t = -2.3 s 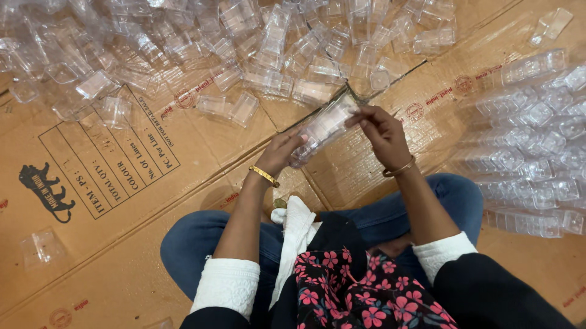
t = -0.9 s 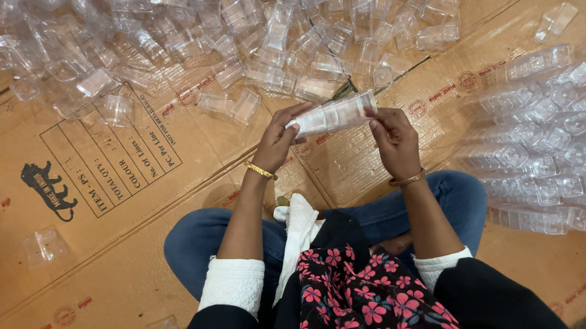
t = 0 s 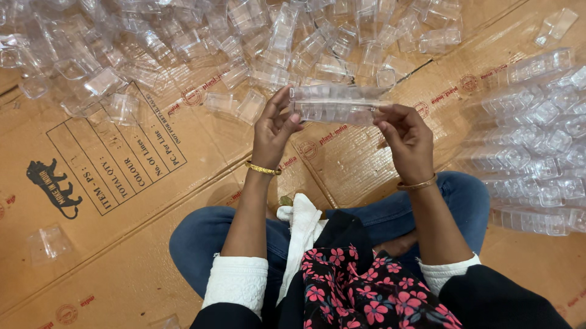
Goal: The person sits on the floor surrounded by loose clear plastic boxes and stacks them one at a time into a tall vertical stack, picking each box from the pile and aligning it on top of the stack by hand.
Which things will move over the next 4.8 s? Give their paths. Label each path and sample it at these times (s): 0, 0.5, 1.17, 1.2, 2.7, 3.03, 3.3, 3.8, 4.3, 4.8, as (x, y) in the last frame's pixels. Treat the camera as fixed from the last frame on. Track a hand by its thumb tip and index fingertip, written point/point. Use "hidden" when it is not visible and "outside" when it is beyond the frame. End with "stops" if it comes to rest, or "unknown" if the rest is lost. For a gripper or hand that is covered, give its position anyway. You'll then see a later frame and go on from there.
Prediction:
stack of clear plastic boxes: (337, 105) (341, 106) (339, 108) (340, 108) (416, 126) (489, 127) (488, 116) stops
stack of clear plastic boxes: hidden hidden hidden hidden hidden hidden hidden hidden (278, 124) (304, 135)
left hand: (297, 116)/(288, 87) (298, 120)/(292, 91) (294, 115)/(300, 100) (294, 115)/(300, 100) (347, 157)/(348, 116) (330, 151)/(340, 130) (284, 96)/(284, 51) (278, 67)/(283, 53) (261, 129)/(263, 116) (307, 136)/(299, 111)
right hand: (381, 124)/(384, 110) (381, 125)/(381, 120) (384, 123)/(385, 118) (384, 123)/(385, 118) (394, 126)/(416, 122) (465, 118)/(486, 142) (412, 103)/(445, 95) (387, 29)/(386, 30) (364, 111)/(363, 100) (319, 145)/(322, 122)

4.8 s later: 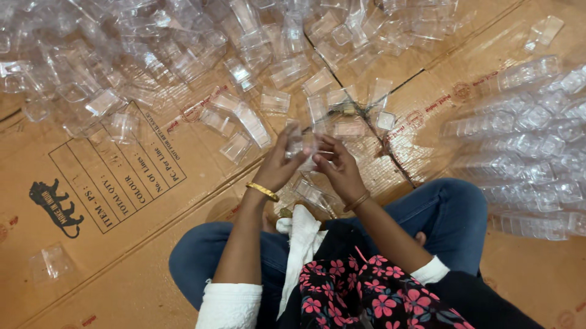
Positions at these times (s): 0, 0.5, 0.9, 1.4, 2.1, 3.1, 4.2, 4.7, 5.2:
stack of clear plastic boxes: (301, 148) (289, 142) (339, 148) (347, 142) (353, 146) (311, 168) (282, 124) (274, 133) (275, 138)
clear plastic box: hidden hidden hidden hidden (373, 141) (228, 284) hidden hidden hidden
clear plastic box: hidden hidden hidden hidden hidden hidden (307, 185) (187, 249) hidden
left hand: (305, 149)/(296, 125) (297, 152)/(278, 140) (316, 174)/(300, 151) (319, 173)/(303, 148) (319, 170)/(315, 146) (297, 146)/(315, 126) (281, 125)/(262, 103) (250, 125)/(249, 103) (242, 128)/(265, 108)
right hand: (317, 158)/(318, 135) (346, 113)/(344, 109) (351, 139)/(346, 134) (354, 138)/(349, 132) (367, 136)/(362, 127) (263, 270)/(242, 255) (315, 186)/(309, 170) (222, 278)/(207, 238) (319, 178)/(319, 169)

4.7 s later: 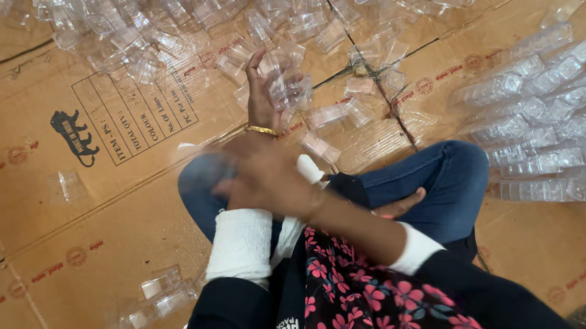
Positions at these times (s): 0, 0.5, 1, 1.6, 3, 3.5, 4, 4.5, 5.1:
stack of clear plastic boxes: (286, 84) (286, 85) (299, 110) (313, 125) (296, 104) (305, 92) (311, 90) (302, 90) (302, 90)
left hand: (264, 72)/(265, 53) (256, 68)/(279, 54) (309, 111)/(296, 96) (319, 108)/(316, 89) (269, 72)/(260, 62) (272, 72)/(274, 50) (275, 74)/(273, 55) (265, 73)/(263, 48) (271, 70)/(267, 43)
right hand: (226, 196)/(216, 156) (324, 132)/(325, 123) (377, 97)/(380, 92) (337, 97)/(330, 92) (305, 140)/(304, 107) (312, 137)/(329, 104) (317, 128)/(343, 102) (316, 136)/(333, 103) (315, 139)/(331, 110)

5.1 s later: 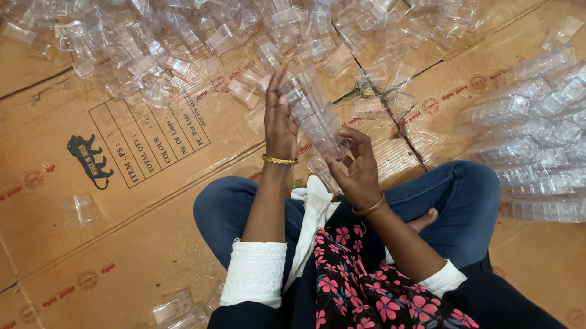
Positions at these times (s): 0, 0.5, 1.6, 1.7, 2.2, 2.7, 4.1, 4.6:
stack of clear plastic boxes: (313, 114) (316, 125) (315, 130) (314, 134) (499, 138) (503, 139) hidden hidden
stack of clear plastic boxes: hidden hidden hidden hidden (292, 139) (298, 137) (309, 123) (317, 132)
left hand: (284, 95)/(279, 70) (282, 98)/(286, 87) (281, 98)/(294, 80) (287, 100)/(305, 84) (278, 108)/(277, 98) (304, 146)/(287, 125) (321, 121)/(310, 100) (327, 124)/(318, 98)
right hand: (327, 161)/(342, 133) (322, 163)/(343, 131) (312, 181)/(341, 128) (319, 169)/(347, 112) (444, 144)/(418, 128) (448, 139)/(451, 132) (335, 85)/(339, 66) (338, 105)/(332, 96)

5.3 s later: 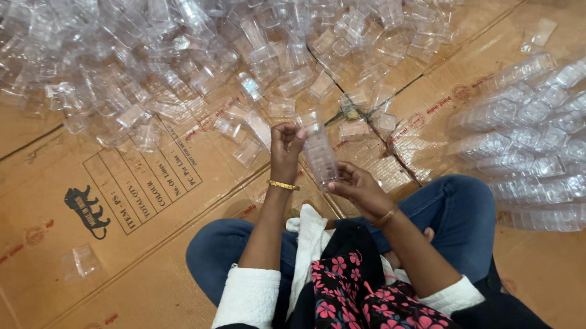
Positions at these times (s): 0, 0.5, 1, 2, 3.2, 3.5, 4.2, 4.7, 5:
stack of clear plastic boxes: (318, 151) (315, 144) (316, 152) (321, 145) (308, 146) (306, 143) (279, 122) (295, 152) (298, 154)
clear plastic box: hidden hidden hidden hidden hidden (320, 169) (337, 161) outside hidden
left hand: (302, 132)/(295, 126) (293, 126)/(291, 110) (288, 128)/(292, 110) (302, 129)/(290, 105) (284, 126)/(284, 101) (280, 126)/(280, 102) (282, 126)/(249, 109) (268, 131)/(267, 116) (269, 129)/(285, 116)
right hand: (331, 186)/(328, 166) (328, 182)/(337, 156) (326, 185)/(331, 166) (320, 182)/(338, 154) (319, 189)/(327, 147) (315, 190)/(328, 146) (338, 180)/(352, 148) outside (359, 115)/(356, 109)

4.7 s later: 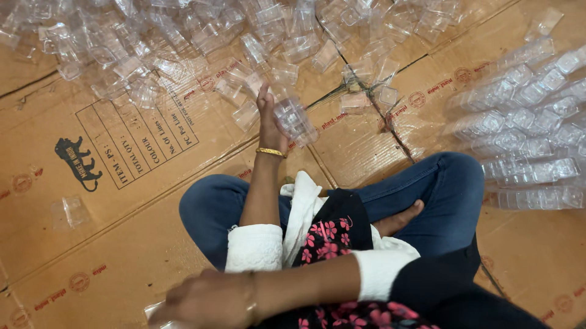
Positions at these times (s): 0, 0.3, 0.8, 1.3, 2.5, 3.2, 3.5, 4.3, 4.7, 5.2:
stack of clear plastic boxes: (294, 121) (297, 122) (302, 126) (310, 128) (302, 124) (305, 138) (312, 151) (302, 121) (306, 119) (306, 115)
clear plastic box: (354, 102) (354, 102) (352, 105) (318, 69) hidden hidden hidden hidden hidden hidden
clear plastic box: (386, 96) (386, 96) (386, 96) (386, 96) (386, 96) (353, 98) (334, 107) hidden hidden hidden
left hand: (268, 97)/(269, 84) (269, 95)/(287, 85) (272, 95)/(299, 84) (287, 93)/(308, 85) (293, 100)/(287, 88) (290, 105)/(298, 106) (311, 114)/(312, 107) (287, 97)/(276, 87) (288, 98)/(282, 86) (284, 91)/(281, 74)
right hand: outside/(154, 319) (361, 89)/(358, 82) (361, 102)/(367, 100) (332, 55)/(329, 56) (255, 126)/(245, 116) (371, 95)/(378, 88) (351, 97)/(345, 93) (314, 170)/(321, 127) (318, 160)/(326, 125) (316, 156)/(326, 126)

